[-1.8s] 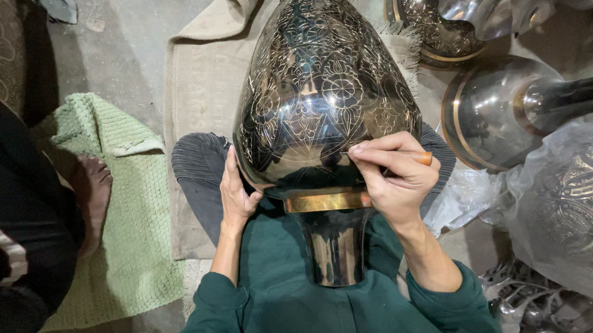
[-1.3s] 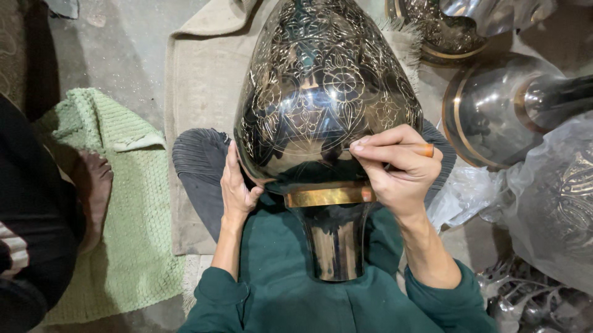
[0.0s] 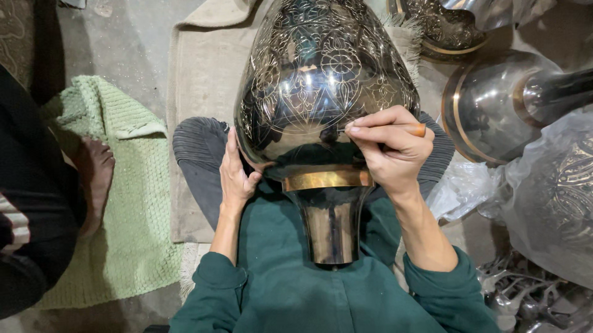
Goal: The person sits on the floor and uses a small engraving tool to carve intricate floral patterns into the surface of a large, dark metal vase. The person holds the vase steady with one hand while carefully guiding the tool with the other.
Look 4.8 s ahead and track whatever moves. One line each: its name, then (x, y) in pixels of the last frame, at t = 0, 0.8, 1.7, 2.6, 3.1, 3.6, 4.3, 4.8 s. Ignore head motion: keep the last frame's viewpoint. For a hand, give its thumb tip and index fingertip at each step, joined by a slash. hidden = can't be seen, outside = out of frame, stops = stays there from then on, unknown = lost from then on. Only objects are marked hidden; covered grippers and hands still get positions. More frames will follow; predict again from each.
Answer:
orange-handled engraving tool: (387, 130) (388, 132) (387, 141) (386, 154) (401, 139) (401, 120) stops
right hand: (348, 129)/(353, 128) (350, 132)/(353, 133) (354, 145)/(353, 148) (354, 157)/(356, 162) (365, 138)/(366, 139) (361, 119)/(369, 118) stops

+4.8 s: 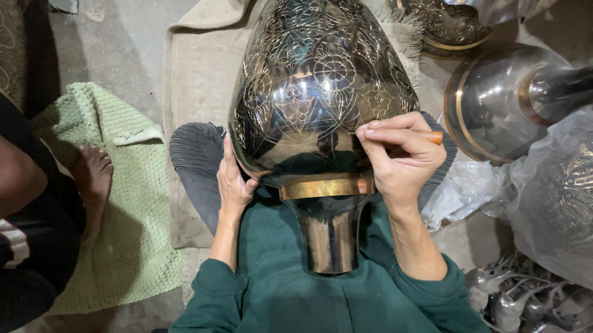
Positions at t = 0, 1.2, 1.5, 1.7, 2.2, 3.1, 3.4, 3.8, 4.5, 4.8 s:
orange-handled engraving tool: (400, 135) (397, 138) (398, 138) (398, 141) (396, 153) (386, 176) (384, 175) (388, 126) stops
right hand: (359, 129)/(368, 131) (357, 130)/(366, 131) (358, 132)/(366, 134) (359, 133)/(367, 136) (356, 144)/(365, 150) (348, 162)/(354, 171) (348, 161)/(353, 170) (347, 125)/(355, 126) (345, 127)/(353, 131) (344, 126)/(352, 131)

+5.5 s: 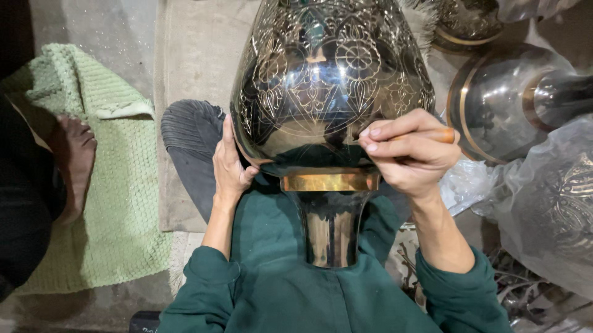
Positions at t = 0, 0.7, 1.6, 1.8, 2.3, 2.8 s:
orange-handled engraving tool: (408, 138) (407, 143) (405, 150) (405, 152) (403, 154) (402, 158)
right hand: (363, 136)/(373, 143) (363, 141)/(370, 148) (361, 148)/(368, 153) (364, 153)/(369, 158) (363, 155)/(366, 160) (361, 156)/(367, 164)

